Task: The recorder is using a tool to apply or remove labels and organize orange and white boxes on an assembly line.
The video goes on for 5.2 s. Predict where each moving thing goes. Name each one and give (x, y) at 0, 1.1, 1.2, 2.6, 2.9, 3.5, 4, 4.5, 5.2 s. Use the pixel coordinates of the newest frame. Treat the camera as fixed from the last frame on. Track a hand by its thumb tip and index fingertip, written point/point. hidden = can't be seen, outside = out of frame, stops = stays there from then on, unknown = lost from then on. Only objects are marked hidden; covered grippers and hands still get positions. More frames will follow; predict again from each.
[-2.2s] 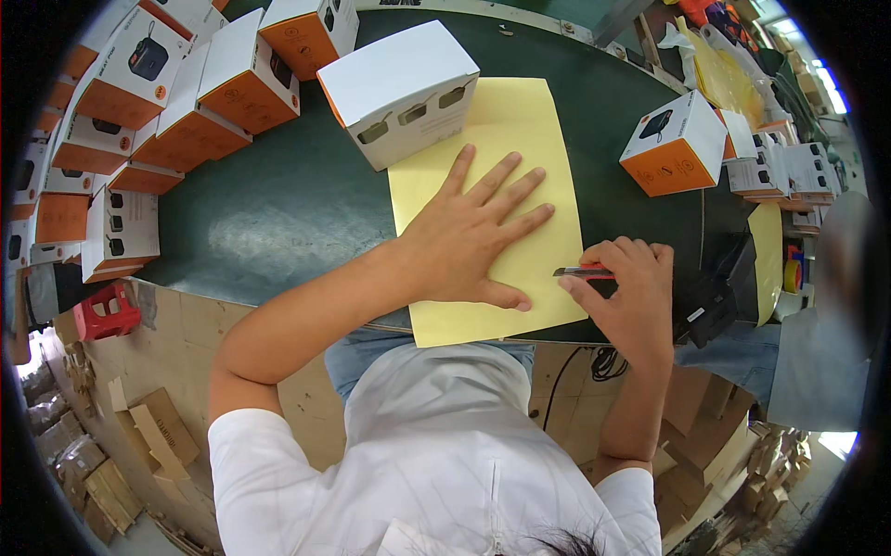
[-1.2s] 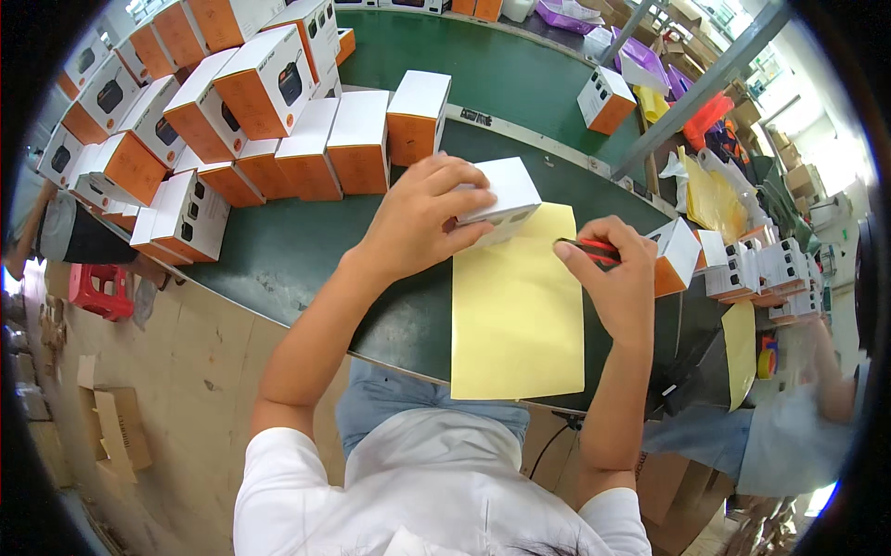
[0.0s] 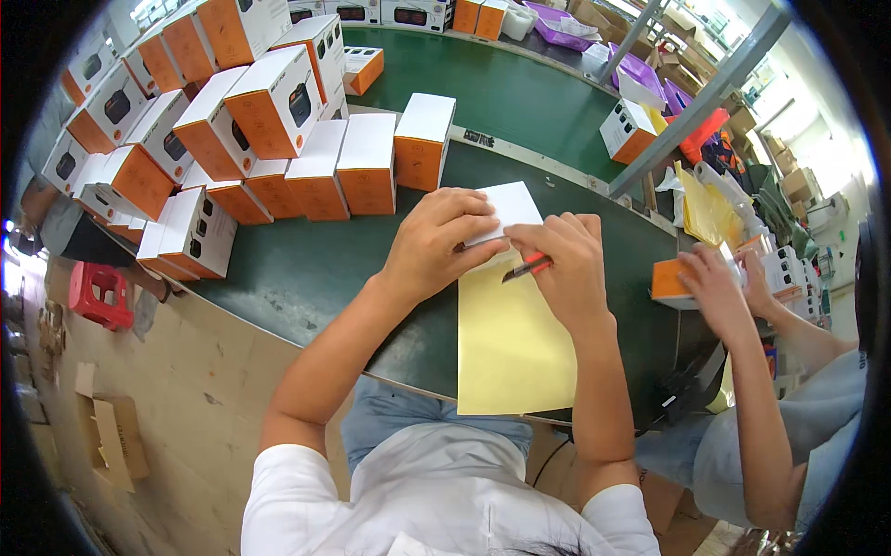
red utility knife: (532, 265) (604, 353) (603, 352) (637, 364) (621, 350) (570, 326) (574, 315) (589, 335) (596, 344)
orange and white box: (497, 222) (466, 218) (466, 218) (481, 221) (467, 275) (475, 306) (477, 312) (670, 241) (717, 294)
left hand: (499, 246)/(495, 223) (535, 382)/(558, 322) (537, 382)/(560, 324) (477, 250)/(503, 200) (426, 251)/(439, 214) (429, 284)/(447, 250) (439, 289)/(454, 258) (677, 233)/(675, 197) (510, 106)/(491, 92)
right hand: (524, 244)/(520, 237) (596, 349)/(602, 346) (597, 350)/(602, 347) (613, 361)/(628, 361) (588, 347)/(606, 347) (538, 329)/(564, 323) (528, 329)/(572, 314) (616, 312)/(612, 313) (609, 321)/(608, 316)

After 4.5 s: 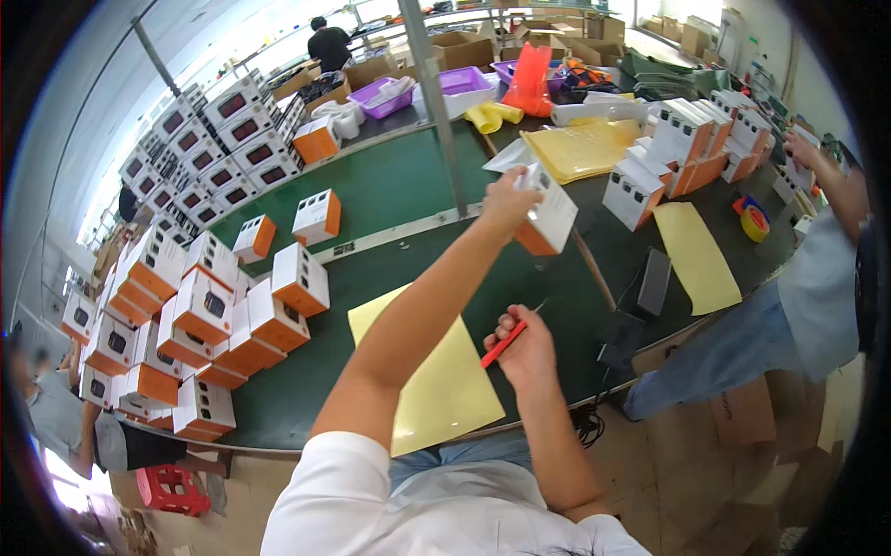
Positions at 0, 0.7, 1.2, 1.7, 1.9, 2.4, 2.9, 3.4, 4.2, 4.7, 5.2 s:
red utility knife: (508, 341) (516, 345) (523, 356) (517, 344) (511, 338) (487, 370) (484, 380) (487, 391) (509, 361) (370, 338) (326, 333)
orange and white box: (540, 210) (620, 214) stops
orange and white box: (317, 215) (317, 215) (346, 214) (291, 309) (292, 355) (295, 354) stops
left hand: (539, 199)/(522, 170) (352, 211)/(338, 209) (368, 212)/(332, 196) (347, 337)/(286, 290) (335, 365)/(273, 351) (434, 407)/(447, 373) (461, 423)/(464, 366) unknown
right hand: (521, 306)/(516, 310) (516, 319)/(512, 315) (527, 331)/(524, 330) (511, 336)/(514, 312) (505, 338)/(502, 304) (492, 366)/(487, 364) (485, 384)/(483, 375) (486, 396)/(486, 387) (494, 374)/(505, 363) (356, 353)/(367, 339) (314, 349)/(326, 335)

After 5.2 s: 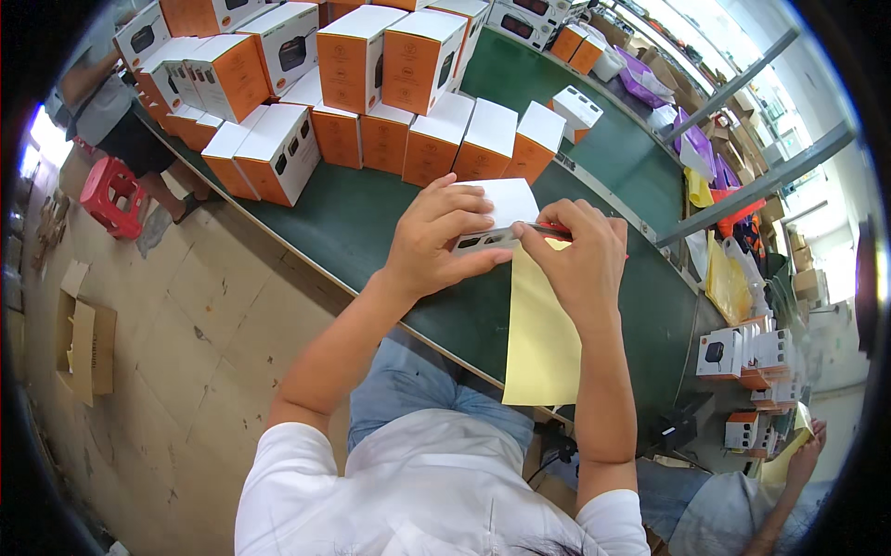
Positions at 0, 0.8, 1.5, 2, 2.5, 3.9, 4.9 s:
red utility knife: (553, 231) (534, 262) (595, 367) (583, 374) (594, 380) (583, 341) (614, 345)
orange and white box: (487, 217) (490, 221) (470, 210) (470, 210) (470, 210) (492, 306) (646, 259)
left hand: (495, 244)/(492, 228) (497, 244)/(494, 225) (533, 365)/(564, 317) unknown
right hand: (522, 229)/(546, 230) (519, 252)/(513, 230) (592, 370)/(593, 362) (578, 378)/(581, 372) (574, 378)/(591, 375) (555, 336)/(575, 336) (640, 328)/(631, 331)

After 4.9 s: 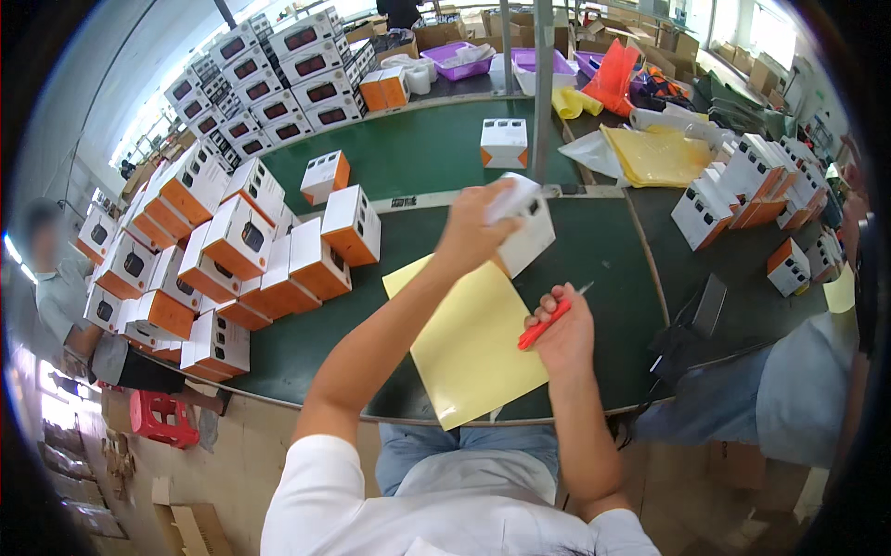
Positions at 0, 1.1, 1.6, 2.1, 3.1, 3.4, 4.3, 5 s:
red utility knife: (550, 318) (542, 336) (571, 312) (529, 345) (510, 373) (513, 376) (501, 343) (365, 311)
yellow sticker backing sheet: (466, 338) (466, 338) (466, 338) (466, 338) (471, 321) (470, 326) (449, 312) (449, 312)
orange and white box: (515, 225) (618, 211) stops
orange and white box: (504, 143) (508, 152) (327, 324) (315, 318) (315, 318) (315, 318) (327, 317) (337, 323)
left hand: (522, 226)/(511, 184) (514, 147)/(490, 124) (345, 343)/(309, 312) (456, 351)/(470, 324) (478, 363)/(482, 314) (483, 374)/(480, 315) (324, 335)/(312, 313) (329, 352)/(323, 332)
right hand: (566, 285)/(559, 294) (551, 311)/(548, 312) (572, 297)/(576, 269) (538, 348)/(532, 338) (502, 383)/(512, 371) (492, 391)/(512, 378) (472, 360)/(495, 344) (345, 333)/(364, 313)

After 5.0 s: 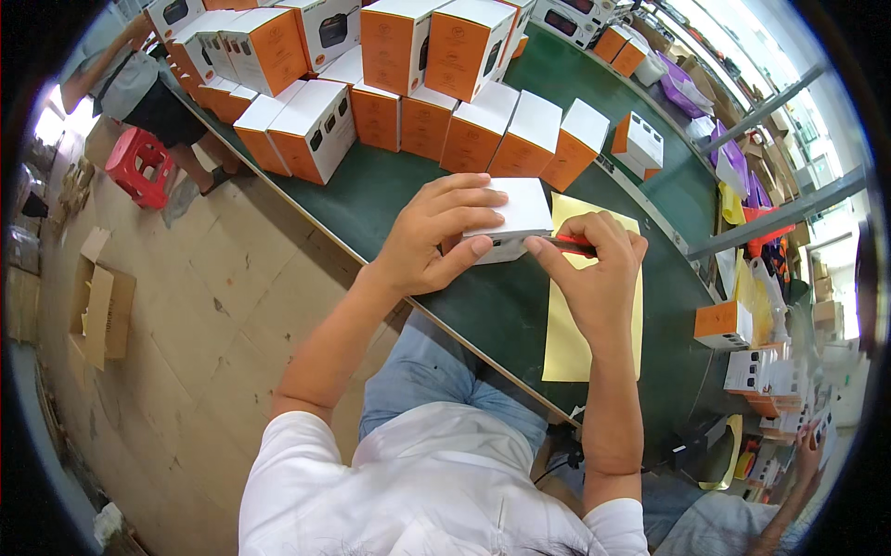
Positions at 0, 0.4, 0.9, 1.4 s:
red utility knife: (574, 246) (565, 234) (555, 283) (560, 248)
right hand: (530, 246)/(565, 244) (528, 232)/(566, 227) (533, 254)/(542, 243) (547, 252)/(562, 225)

